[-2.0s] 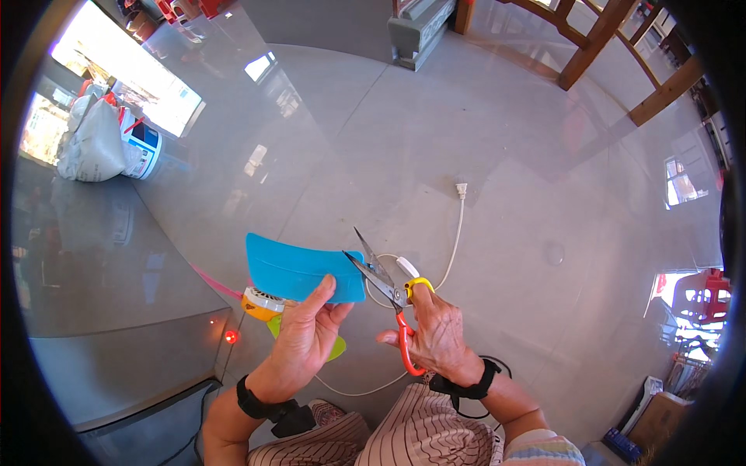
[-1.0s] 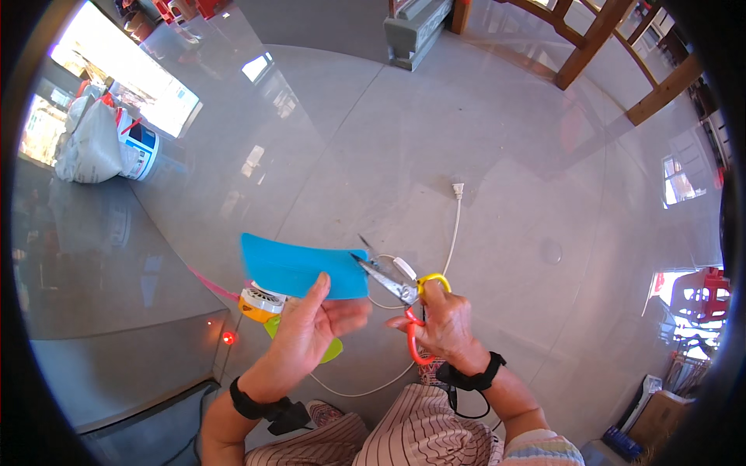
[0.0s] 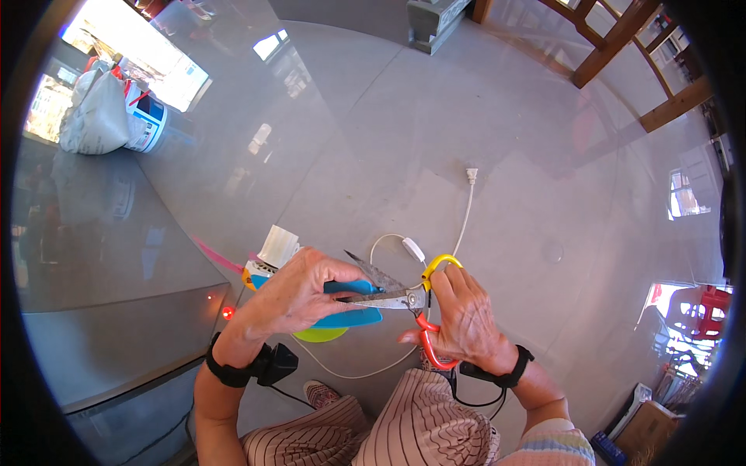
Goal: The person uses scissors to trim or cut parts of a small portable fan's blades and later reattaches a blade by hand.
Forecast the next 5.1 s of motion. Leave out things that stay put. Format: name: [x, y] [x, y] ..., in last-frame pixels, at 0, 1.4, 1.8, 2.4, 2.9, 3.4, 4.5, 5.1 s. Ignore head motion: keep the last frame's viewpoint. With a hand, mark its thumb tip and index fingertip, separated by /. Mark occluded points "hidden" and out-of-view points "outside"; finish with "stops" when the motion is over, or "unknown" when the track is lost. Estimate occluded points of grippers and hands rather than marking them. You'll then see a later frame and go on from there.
blue plastic fan blade: [333, 303] [331, 309] [330, 312] [335, 312] [336, 310] [336, 304] [236, 379] [263, 309]
scissors with red and yellow handles: [414, 299] [431, 294] [437, 295] [437, 292] [441, 296] [437, 296] [428, 339] hidden
left hand: [368, 312]/[372, 293] [378, 302]/[385, 282] [383, 300]/[386, 285] [386, 306]/[391, 288] [387, 300]/[387, 287] [386, 292]/[387, 283] [198, 381]/[192, 365] [257, 317]/[262, 307]
right hand: [397, 337]/[432, 285] [409, 333]/[445, 282] [416, 339]/[457, 294] [415, 333]/[453, 282] [418, 336]/[457, 293] [418, 336]/[448, 299] [329, 415]/[299, 365] [272, 311]/[275, 306]

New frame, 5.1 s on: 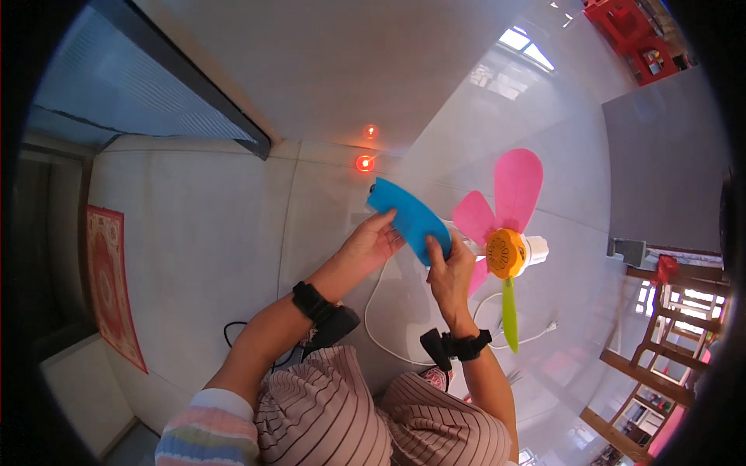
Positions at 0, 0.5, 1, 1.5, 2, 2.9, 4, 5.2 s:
blue plastic fan blade: [411, 218] [400, 195] [399, 195] [397, 194] [396, 196] [395, 196] [395, 196] [389, 205]
left hand: [392, 210]/[399, 207] [385, 191]/[391, 187] [385, 190]/[389, 188] [383, 187]/[388, 187] [383, 189]/[388, 188] [380, 190]/[386, 189] [380, 190]/[386, 189] [377, 195]/[381, 195]
right hand: [431, 240]/[431, 237] [414, 221]/[411, 220] [411, 219]/[409, 220] [409, 216]/[407, 219] [407, 218]/[406, 222] [405, 219]/[404, 222] [404, 220]/[404, 223] [393, 230]/[389, 231]

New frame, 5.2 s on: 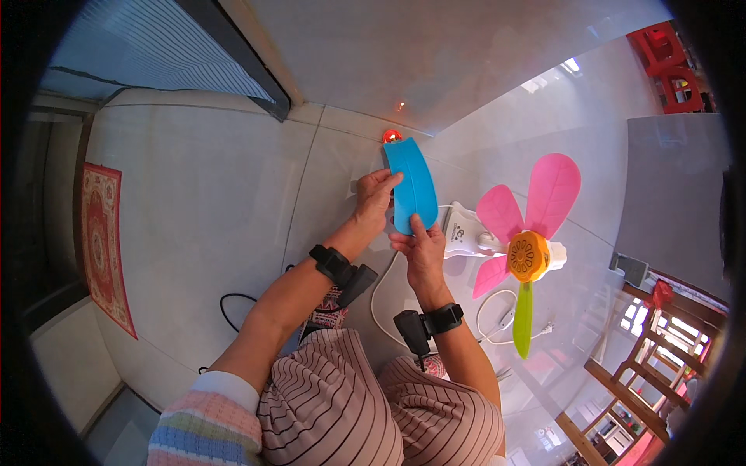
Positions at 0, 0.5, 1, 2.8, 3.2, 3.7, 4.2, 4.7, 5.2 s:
blue plastic fan blade: [413, 186] [413, 185] [411, 186] [413, 185] [413, 184] [414, 184] [421, 194] [494, 240] [587, 317]
left hand: [401, 174]/[405, 175] [400, 171]/[404, 174] [398, 172]/[402, 174] [399, 171]/[403, 172] [397, 172]/[402, 172] [401, 172]/[404, 172] [407, 189]/[411, 185] [480, 265]/[487, 247] [464, 268]/[479, 233]
right hand: [415, 214]/[410, 213] [414, 214]/[407, 213] [413, 215]/[406, 214] [412, 213]/[406, 212] [411, 214]/[406, 213] [413, 213]/[407, 212] [432, 230]/[427, 226] [495, 287]/[474, 267] [589, 341]/[583, 334]

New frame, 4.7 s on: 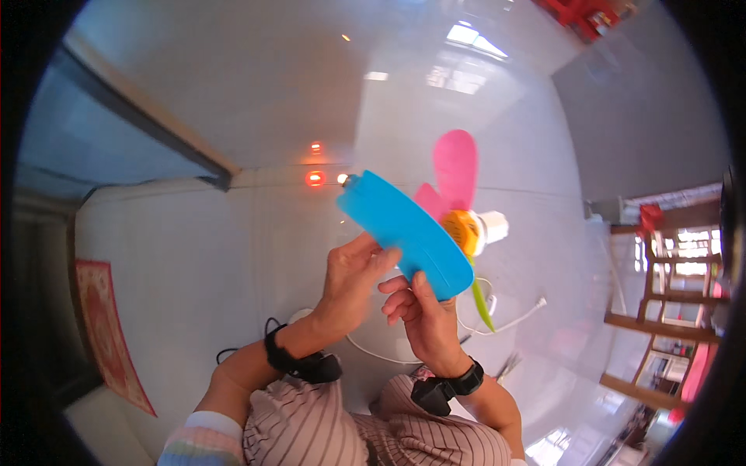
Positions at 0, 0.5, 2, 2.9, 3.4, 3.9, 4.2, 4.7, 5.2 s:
blue plastic fan blade: [406, 231] [548, 269] [528, 213] [527, 211] [533, 208] [531, 214] stops
left hand: [395, 256]/[402, 239] [401, 269]/[406, 234] [461, 257]/[459, 210] [464, 256]/[461, 211] [464, 258]/[460, 211] [466, 257]/[460, 211] [468, 256]/[461, 211] [467, 260]/[463, 209] [463, 263]/[467, 211]
right hand: [423, 273]/[403, 263] [560, 293]/[552, 289] [548, 225]/[550, 229] [524, 232]/[526, 222] [487, 230]/[492, 221] [493, 227]/[494, 220] [488, 229]/[488, 221] [492, 230]/[497, 220] [489, 230]/[501, 213]

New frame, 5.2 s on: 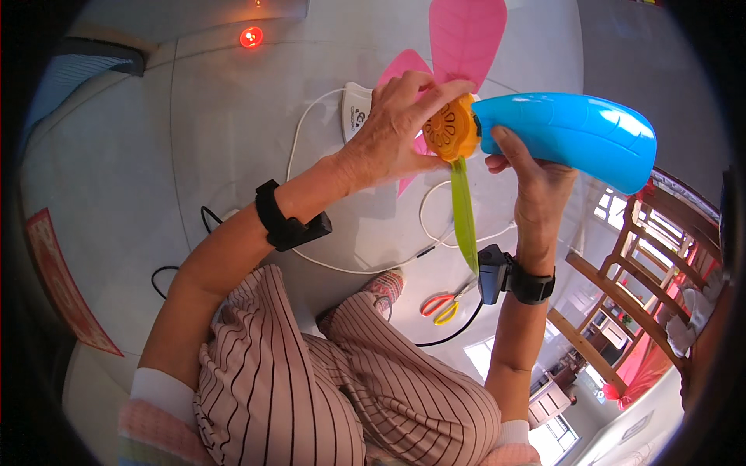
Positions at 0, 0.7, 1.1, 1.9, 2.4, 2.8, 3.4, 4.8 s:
blue plastic fan blade: [567, 134] [568, 126] [568, 132] [549, 236] [512, 221] [497, 217] [499, 216] [491, 221]
small fan with pink and green blades: [451, 127] [449, 131] [454, 134] [458, 217] [430, 221] [416, 216] stops
left hand: [446, 161]/[469, 94] [451, 159]/[463, 101] [451, 164]/[467, 106] [430, 234]/[486, 200] [404, 233]/[454, 207] [391, 230]/[439, 196] stops
right hand: [499, 129]/[517, 111] [488, 135]/[494, 123] [498, 133]/[506, 123] [501, 235]/[503, 220] [475, 231]/[473, 217] [469, 226]/[464, 211] [471, 226]/[466, 213] [464, 227]/[457, 212]

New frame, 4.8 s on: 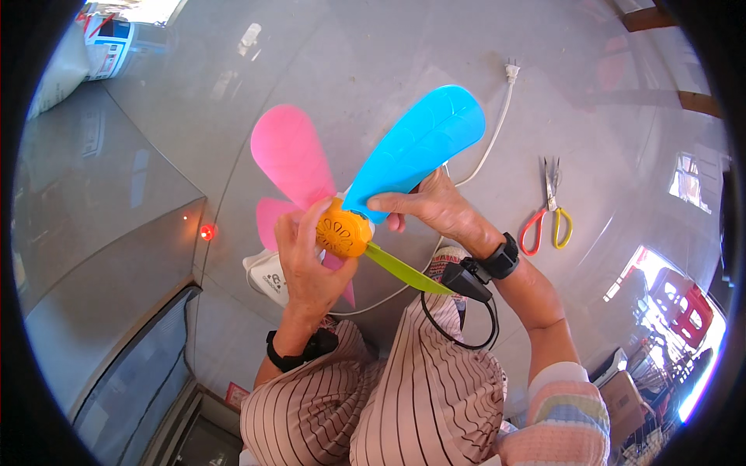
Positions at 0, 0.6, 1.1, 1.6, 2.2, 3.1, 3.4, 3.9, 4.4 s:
right hand: [369, 203]/[371, 187] [378, 194]/[378, 185] [390, 187]/[390, 173] [382, 196]/[379, 172] [391, 191]/[388, 175] [391, 189]/[384, 185] [380, 200]/[376, 184] [376, 202]/[370, 182] [377, 189]/[374, 174]

